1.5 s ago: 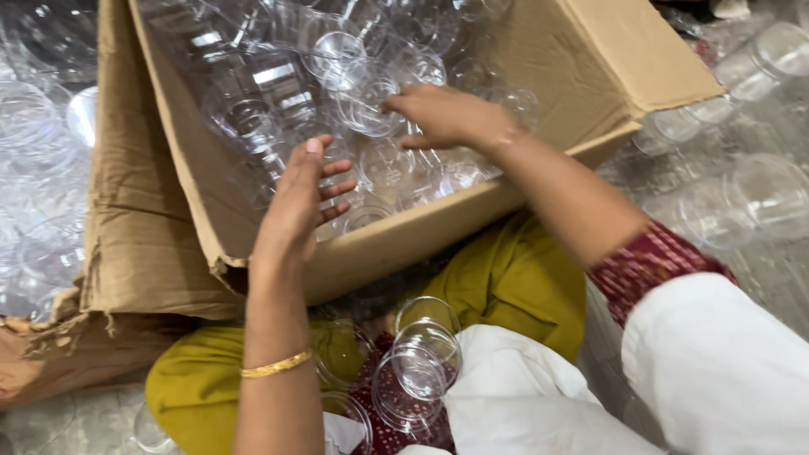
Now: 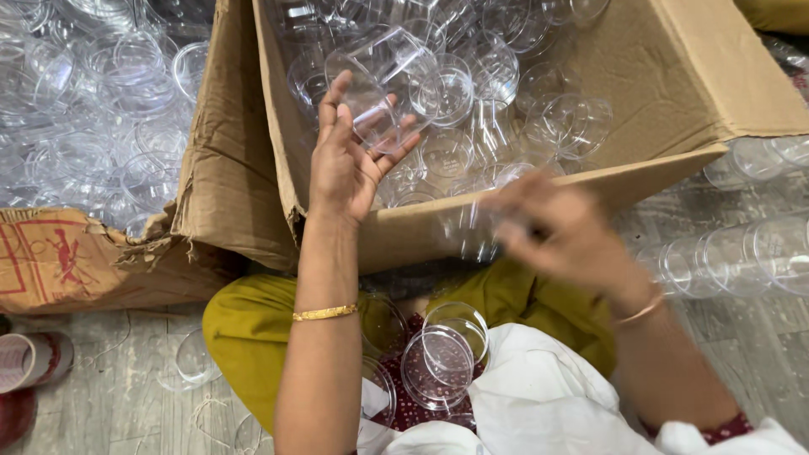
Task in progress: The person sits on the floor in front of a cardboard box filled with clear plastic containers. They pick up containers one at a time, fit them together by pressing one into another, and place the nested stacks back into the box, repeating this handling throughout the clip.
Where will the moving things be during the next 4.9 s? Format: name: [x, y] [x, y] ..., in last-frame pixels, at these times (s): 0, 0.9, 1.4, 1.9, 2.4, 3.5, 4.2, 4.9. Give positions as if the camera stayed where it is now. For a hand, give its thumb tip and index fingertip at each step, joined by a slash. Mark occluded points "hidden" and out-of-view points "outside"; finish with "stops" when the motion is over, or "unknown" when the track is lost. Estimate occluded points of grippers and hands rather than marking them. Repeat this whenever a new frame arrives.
clear plastic container: [380, 78] [381, 130] [392, 134] [388, 133] [392, 140] outside outside outside
clear round plastic lid: [474, 227] [420, 124] [423, 131] [419, 131] [421, 134] outside outside hidden
tall stack of clear containers: [727, 263] [727, 263] [727, 263] [727, 263] [727, 263] [727, 263] [759, 261] outside
left hand: [339, 108]/[345, 78] [336, 107]/[355, 94] [343, 102]/[378, 97] [339, 104]/[379, 98] [356, 112]/[387, 108] [359, 116]/[394, 130] [371, 119]/[396, 129] [392, 116]/[404, 124]
right hand: [508, 234]/[494, 209] [424, 159]/[436, 87] [415, 172]/[438, 68] [415, 179]/[432, 71] [412, 177]/[420, 76] outside [631, 284]/[685, 294] [709, 220]/[750, 239]

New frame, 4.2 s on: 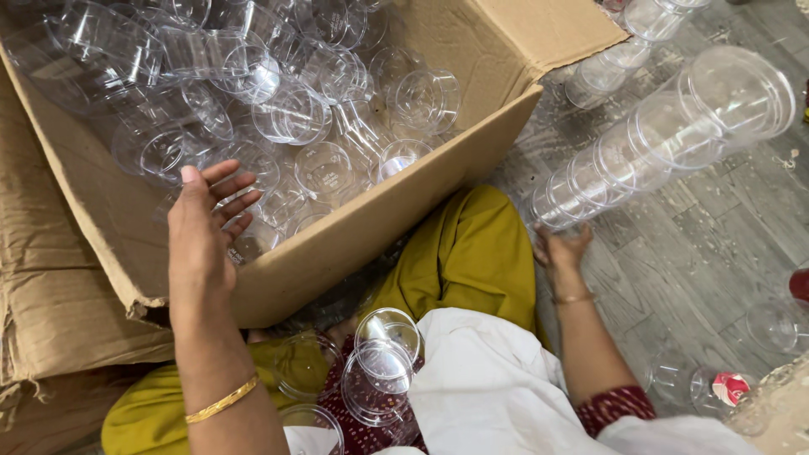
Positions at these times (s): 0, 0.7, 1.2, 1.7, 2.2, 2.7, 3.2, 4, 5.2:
clear plastic container: [720, 106] [742, 9] hidden hidden hidden hidden hidden hidden hidden
tall stack of clear containers: [622, 162] [660, 88] [657, 30] [625, 42] stops
clear plastic container: [164, 133] [164, 133] [164, 133] [164, 133] [164, 133] [194, 121] [222, 129] [285, 154] [302, 169]
clear round plastic lid: hidden hidden hidden hidden [402, 317] [400, 341] [393, 273] [289, 144] [301, 157]
left hand: [185, 169]/[232, 166] [215, 157]/[242, 157] [247, 147]/[259, 145] [266, 154]/[271, 145] [281, 170]/[269, 161] [235, 187]/[216, 156] [219, 153]/[224, 180] [218, 142]/[210, 113] [228, 136]/[239, 122]
right hand: [534, 221]/[582, 211] [580, 138]/[618, 142] [591, 98]/[604, 87] [584, 76]/[578, 78] [486, 182]/[481, 172] [394, 342]/[380, 318] [423, 256]/[399, 242] [298, 181]/[284, 119] [304, 211]/[266, 108]

